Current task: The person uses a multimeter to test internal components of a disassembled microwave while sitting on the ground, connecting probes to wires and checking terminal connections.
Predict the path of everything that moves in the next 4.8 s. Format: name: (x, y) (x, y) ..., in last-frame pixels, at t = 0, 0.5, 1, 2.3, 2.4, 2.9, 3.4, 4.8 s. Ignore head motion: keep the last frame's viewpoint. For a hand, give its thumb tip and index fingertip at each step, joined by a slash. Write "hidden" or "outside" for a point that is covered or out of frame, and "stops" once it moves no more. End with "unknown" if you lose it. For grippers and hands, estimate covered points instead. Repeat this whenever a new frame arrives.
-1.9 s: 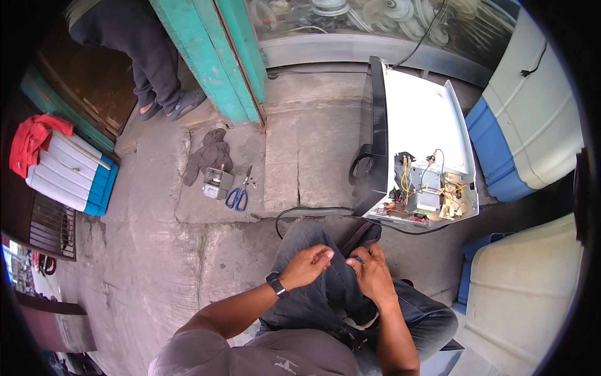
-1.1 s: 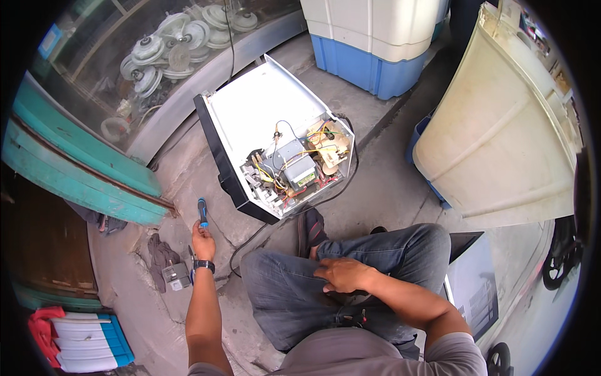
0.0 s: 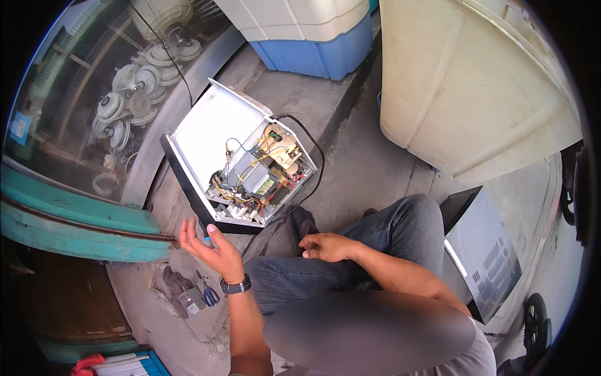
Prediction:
left hand: (212, 225)/(197, 217) (450, 353)/(458, 355) (424, 369)/(436, 372) (297, 203)/(292, 191) (300, 199)/(295, 187) (300, 190)/(298, 181) (292, 184)/(297, 184) (292, 190)/(296, 188)
right hand: (304, 255)/(301, 246) (318, 273)/(311, 259) (314, 277)/(309, 264) (294, 180)/(295, 175) (297, 180)/(299, 175) (304, 187)/(304, 178) (297, 181)/(296, 180) (291, 178)/(295, 184)

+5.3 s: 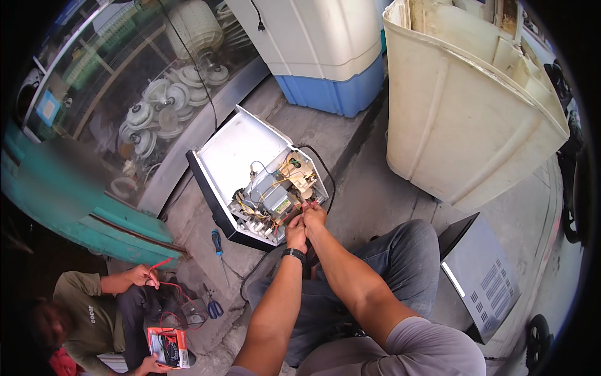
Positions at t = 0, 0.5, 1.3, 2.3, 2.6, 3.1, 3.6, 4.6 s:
analog multimeter in orange box: (168, 347) (168, 347) (177, 350) (266, 324) (261, 308) (264, 291) (251, 280) (240, 263)
red test probe with lead: (160, 265) (160, 265) (160, 265) (260, 283) (333, 242) (368, 237) (398, 222) (300, 291)
black test probe with lead: (156, 288) (156, 288) (156, 288) (257, 272) (309, 258) (373, 236) (391, 232) (287, 304)
left hand: (301, 215)/(305, 212) (276, 312)/(272, 301) (206, 373)/(164, 343) (252, 329)/(245, 319) (250, 318)/(247, 312) (254, 299)/(249, 293) (241, 285)/(239, 280) (236, 278)/(230, 279)
right hand: (303, 202)/(301, 203) (320, 230)/(320, 225) (199, 328)/(210, 324) (301, 274)/(283, 263) (343, 261)/(336, 235) (403, 225)/(405, 217) (420, 216)/(409, 213) (321, 310)/(311, 305)

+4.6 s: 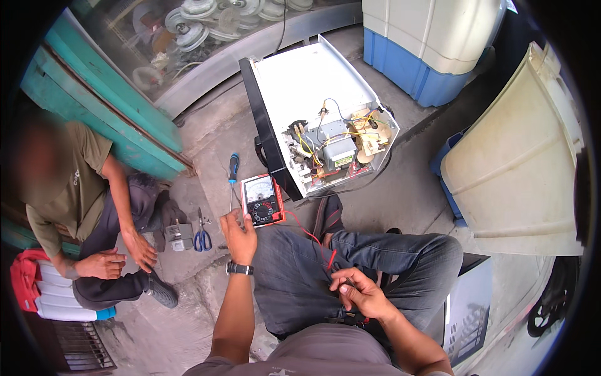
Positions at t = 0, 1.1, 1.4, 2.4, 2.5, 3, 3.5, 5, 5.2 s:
red test probe with lead: (332, 260) (337, 229) (335, 233) (341, 221) (345, 219) (350, 218) (347, 213) (354, 202) (355, 205)
black test probe with lead: (339, 280) (345, 269) (343, 262) (359, 259) (365, 256) (372, 249) (372, 238) (372, 193) (384, 198)
left hand: (251, 216)/(243, 213) (335, 235)/(352, 246) (342, 242)/(347, 241) (357, 247)/(352, 246) (359, 249)/(353, 247) (364, 254)/(357, 247) (364, 247)/(357, 241) (355, 214)/(358, 211) (355, 218)/(358, 215)
right hand: (343, 288)/(335, 279) (344, 297)/(334, 292) (348, 286)/(336, 279) (349, 290)/(343, 286) (349, 290)/(346, 288) (350, 291)/(346, 288) (372, 250)/(371, 232) (368, 189)/(369, 189) (369, 191)/(371, 191)

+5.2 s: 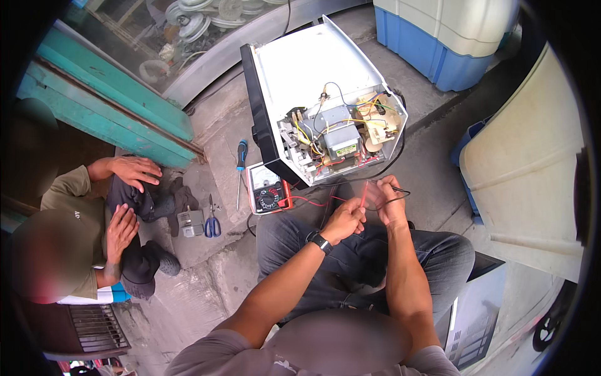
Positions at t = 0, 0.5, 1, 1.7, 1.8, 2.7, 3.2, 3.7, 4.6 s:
analog multimeter in orange box: (269, 189) (269, 189) (269, 189) (269, 189) (269, 189) (266, 182) (268, 181) (241, 89) (330, 82)
red test probe with lead: (363, 196) (366, 203) (370, 207) (368, 209) (364, 211) (343, 243) (336, 257) (343, 252) (372, 227)
black test probe with lead: (394, 190) (391, 192) (393, 195) (391, 198) (386, 200) (352, 219) (340, 230) (350, 227) (391, 209)
left hand: (363, 209)/(367, 207) (367, 215)/(370, 214) (372, 218)/(374, 216) (371, 221)/(373, 217) (368, 222)/(367, 216) (285, 187)/(248, 176) (284, 183)/(248, 166) (246, 90)/(207, 66) (347, 212)/(351, 211)
right hand: (378, 182)/(381, 182) (379, 187)/(381, 187) (382, 191)/(383, 191) (377, 195)/(379, 194) (371, 197)/(374, 195) (342, 219)/(346, 215) (326, 235)/(331, 230) (335, 235)/(339, 230) (378, 206)/(384, 204)

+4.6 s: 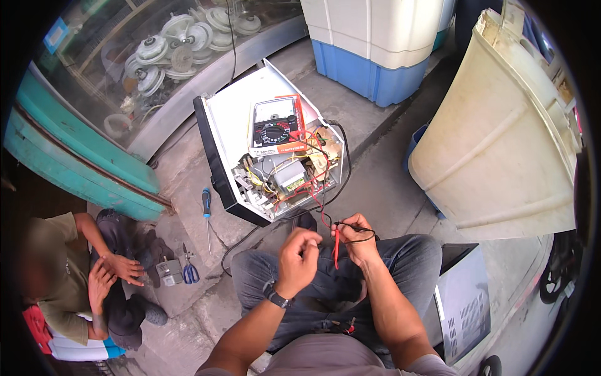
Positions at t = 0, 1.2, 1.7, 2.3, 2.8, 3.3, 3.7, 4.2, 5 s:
red test probe with lead: (337, 246) (330, 244) (331, 241) (281, 245) (310, 213) (304, 222) (311, 214) (314, 208) (314, 206)
black test probe with lead: (352, 227) (352, 234) (354, 229) (389, 199) (351, 190) (349, 196) (339, 196) stops
left hand: (309, 237)/(312, 235) (326, 246)/(329, 247) (327, 244)/(329, 245) (286, 248)/(289, 240) (313, 215)/(313, 212) (306, 225)/(303, 219) (309, 216)/(306, 210) (312, 209)/(312, 202) (314, 209)/(313, 204)
right hand: (339, 226)/(344, 223) (341, 236)/(344, 233) (344, 229)/(346, 227) (388, 202)/(386, 202) (355, 191)/(355, 192) (352, 208)/(347, 192) (344, 200)/(340, 193) stops

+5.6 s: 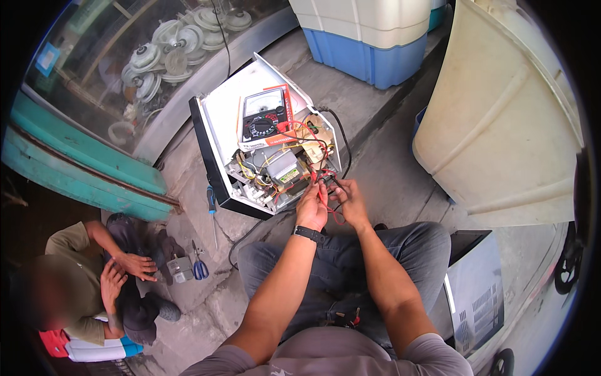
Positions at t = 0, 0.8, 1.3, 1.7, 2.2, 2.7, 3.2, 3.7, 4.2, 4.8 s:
red test probe with lead: (317, 191) (318, 191) (316, 189) (318, 190) (316, 189) (316, 189) (316, 188) (316, 188) (317, 184) (312, 250)
black test probe with lead: (337, 183) (335, 182) (336, 182) (338, 185) (338, 184) (338, 184) (338, 184) (337, 184) (337, 185) (319, 235)
left hand: (314, 183)/(315, 181) (316, 186)/(313, 183) (315, 186)/(314, 183) (314, 186)/(313, 184) (314, 185)/(313, 183) (315, 185)/(313, 182) (315, 185)/(314, 182) (314, 186)/(313, 183) (317, 188)/(317, 185) (309, 236)/(317, 235)
right hand: (337, 188)/(338, 183) (338, 187)/(338, 182) (339, 187)/(339, 182) (340, 190)/(339, 186) (342, 188)/(340, 184) (339, 187)/(337, 183) (338, 188)/(337, 184) (337, 189)/(336, 184) (338, 190)/(337, 185) (332, 242)/(320, 232)

